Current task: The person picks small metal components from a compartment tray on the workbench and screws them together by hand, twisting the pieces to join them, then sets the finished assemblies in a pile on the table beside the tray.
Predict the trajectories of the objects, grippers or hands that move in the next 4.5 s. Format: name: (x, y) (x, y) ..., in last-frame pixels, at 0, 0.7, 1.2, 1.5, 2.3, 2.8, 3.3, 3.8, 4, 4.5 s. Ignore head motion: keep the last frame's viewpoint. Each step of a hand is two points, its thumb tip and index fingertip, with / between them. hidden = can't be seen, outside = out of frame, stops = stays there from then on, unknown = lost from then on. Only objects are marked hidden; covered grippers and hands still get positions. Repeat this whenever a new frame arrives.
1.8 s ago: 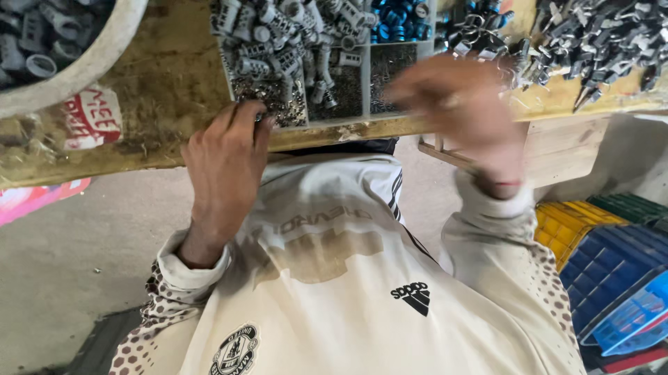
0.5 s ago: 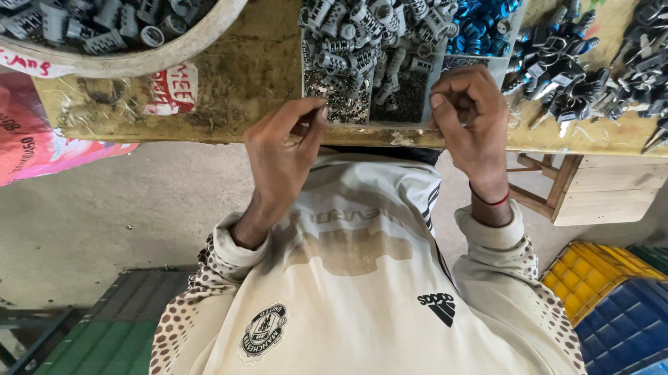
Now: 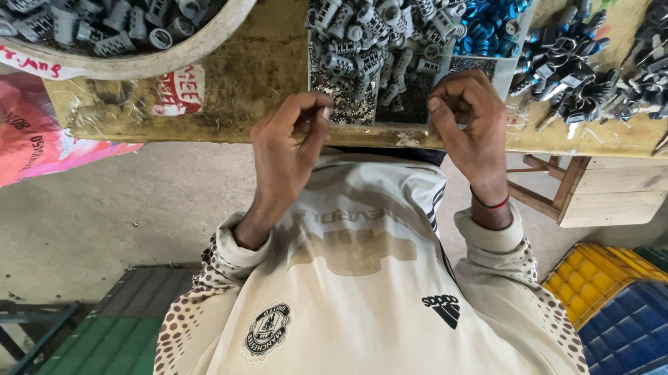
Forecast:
tiny metal shutter piece: (330, 106) (408, 131) (413, 148) (412, 148) (410, 149) (412, 149) (414, 150) (400, 154) (397, 164) (398, 163)
left hand: (326, 115)/(326, 103) (395, 142)/(406, 124) (398, 153)/(407, 137) (399, 153)/(408, 138) (402, 155)/(409, 145) (402, 153)/(408, 143) (405, 154)/(411, 146) (396, 164)/(400, 159) (392, 169)/(398, 162) (390, 165)/(394, 161)
right hand: (434, 101)/(437, 102) (427, 135)/(420, 136) (425, 148)/(415, 144) (420, 148)/(416, 141) (470, 110)/(477, 100) (482, 91)/(487, 92) (424, 156)/(432, 150) (412, 161)/(407, 158) (409, 172)/(409, 164) (395, 106)/(408, 96)

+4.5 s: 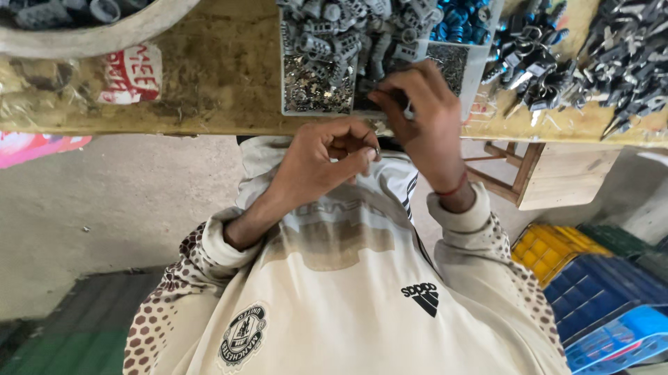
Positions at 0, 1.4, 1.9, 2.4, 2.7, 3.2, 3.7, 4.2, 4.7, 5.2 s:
bunch of black keys with lock cylinders: (530, 65) (530, 65) (530, 65) (530, 65) (530, 65) (530, 65) (530, 65) (530, 65) (543, 69) (564, 72)
grey lock cylinder: (367, 85) (388, 140) (389, 141) (368, 154) (386, 145) (393, 156) (396, 171) (380, 153) (390, 158) (389, 158)
blue metal cap: hidden hidden hidden hidden (453, 95) (403, 152) (399, 173) (389, 153) (398, 158) (397, 158)
tiny metal shutter piece: (377, 152) (377, 139) (383, 137) hidden hidden hidden hidden hidden hidden hidden
left hand: (369, 154)/(372, 150) (373, 147)/(366, 148) (383, 147)/(383, 129) (378, 157)/(381, 146) (383, 150)/(391, 145) (390, 164)/(392, 162) (398, 178)/(405, 158) (386, 164)/(392, 141) (393, 167)/(403, 144) (392, 166)/(403, 145)
right hand: (372, 94)/(385, 82) (407, 140)/(384, 129) (380, 148)/(388, 123) outside (455, 98)/(465, 71) (411, 154)/(407, 140) (409, 177)/(406, 141) (575, 74)/(573, 71) (561, 62)/(577, 49) (626, 65)/(629, 48)

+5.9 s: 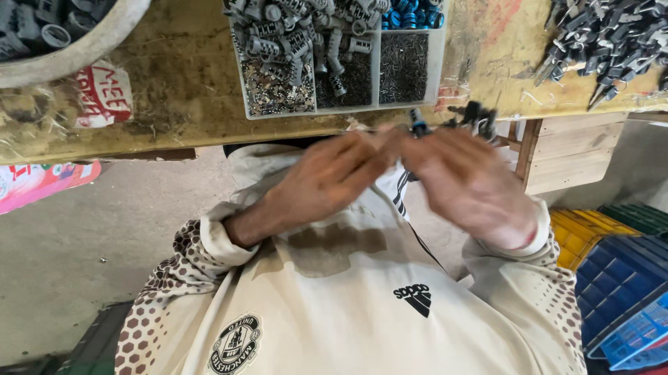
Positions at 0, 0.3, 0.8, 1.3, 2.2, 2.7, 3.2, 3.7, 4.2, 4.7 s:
bunch of black keys with lock cylinders: (464, 120) (415, 164) (509, 38) (503, 43) stops
tiny metal shutter piece: hidden hidden hidden hidden hidden (325, 114) (358, 101) (368, 98) (358, 92) (362, 89)
left hand: (379, 171)/(399, 148) (403, 171)/(412, 129) (327, 124)/(327, 94) (275, 99)/(270, 101) (280, 110)/(266, 105) (321, 117)/(322, 106) (351, 106)/(351, 94) (360, 103)/(360, 87) (346, 93)/(349, 79) (353, 95)/(354, 77)
right hand: (422, 153)/(396, 120) (439, 154)/(432, 123) (591, 50)/(612, 3) (356, 97)/(363, 89) (356, 84)/(360, 79) (362, 92)/(368, 78) (383, 93)/(384, 85) (378, 99)/(372, 99) (373, 92)/(372, 88) (377, 87)/(368, 85)

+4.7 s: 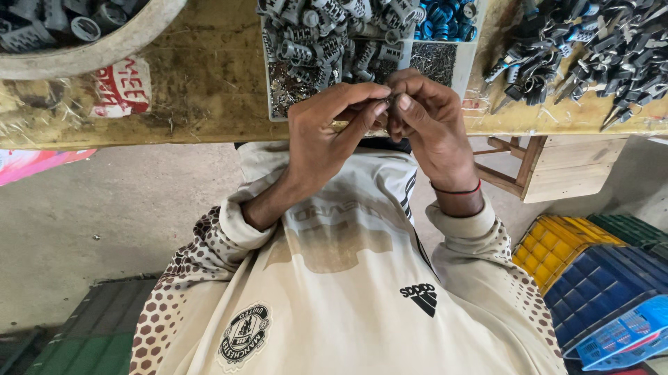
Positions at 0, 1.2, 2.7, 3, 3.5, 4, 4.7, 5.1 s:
tiny metal shutter piece: (389, 99) (389, 101) (380, 106) (378, 106) (385, 105) (384, 108) (388, 113) (368, 94)
left hand: (380, 105)/(383, 87) (379, 108)/(382, 93) (365, 115)/(373, 98) (364, 113)/(370, 97) (366, 117)/(380, 97) (377, 112)/(380, 109) (377, 115)/(385, 115) (362, 98)/(367, 92)
right hand: (404, 98)/(395, 95) (401, 99)/(388, 95) (383, 107)/(386, 101) (382, 108)/(382, 103) (384, 106)/(389, 97) (390, 106)/(401, 99) (397, 101)/(400, 95) (446, 93)/(451, 82)

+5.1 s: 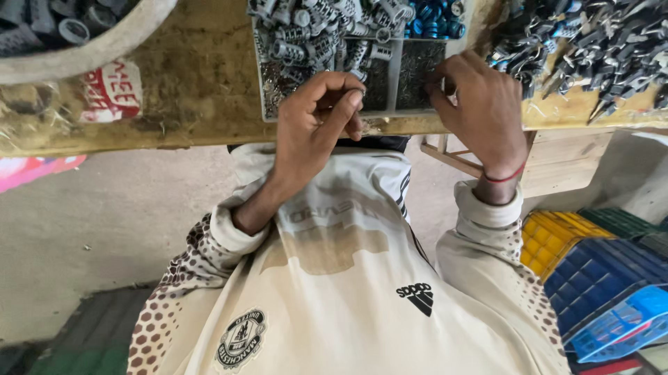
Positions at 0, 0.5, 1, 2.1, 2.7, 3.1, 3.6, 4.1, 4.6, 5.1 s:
grey lock cylinder: hidden hidden hidden (355, 70) (355, 70) (355, 70) (377, 88) (388, 80) (377, 151) (374, 155)
tiny metal shutter piece: (361, 93) (372, 102) (380, 111) (378, 114) (356, 143) (355, 144) (354, 141) (356, 142) (366, 153) (364, 150)
left hand: (355, 97)/(360, 90) (367, 105)/(371, 105) (371, 111)/(376, 105) (366, 117)/(373, 110) (351, 149)/(355, 144) (348, 147)/(349, 146) (348, 145)/(348, 145) (350, 145)/(352, 145) (359, 154)/(360, 152) (361, 156)/(358, 154)
right hand: (437, 90)/(441, 80) (435, 79)/(440, 74) (392, 121)/(400, 116) (379, 120)/(387, 113) (364, 149)/(367, 134) (358, 95)/(371, 83) (381, 96)/(388, 79) (384, 86)/(401, 66) (388, 161)/(388, 133) (382, 155)/(379, 141)

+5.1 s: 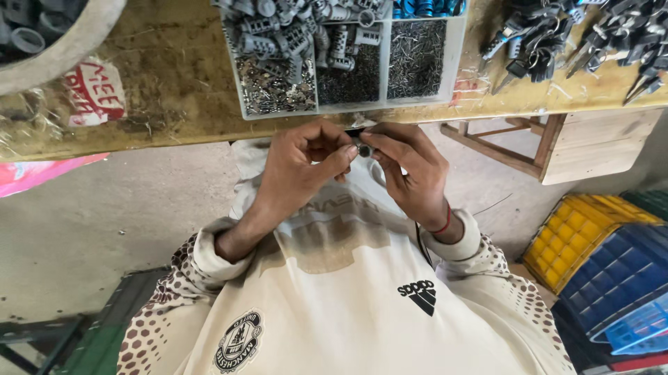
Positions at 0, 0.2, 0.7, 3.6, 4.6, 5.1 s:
grey lock cylinder: (364, 150) (367, 147) (371, 165) (365, 158) (366, 169) (369, 166)
left hand: (351, 151)/(349, 149) (355, 152)/(352, 148) (360, 168)/(352, 169) (360, 176)/(362, 169) (363, 170)/(374, 150) (374, 174)/(382, 153)
right hand: (376, 149)/(370, 135) (384, 149)/(375, 138) (379, 160)/(372, 152) (463, 42)/(472, 30) (395, 155)/(389, 133) (542, 45)/(551, 24)

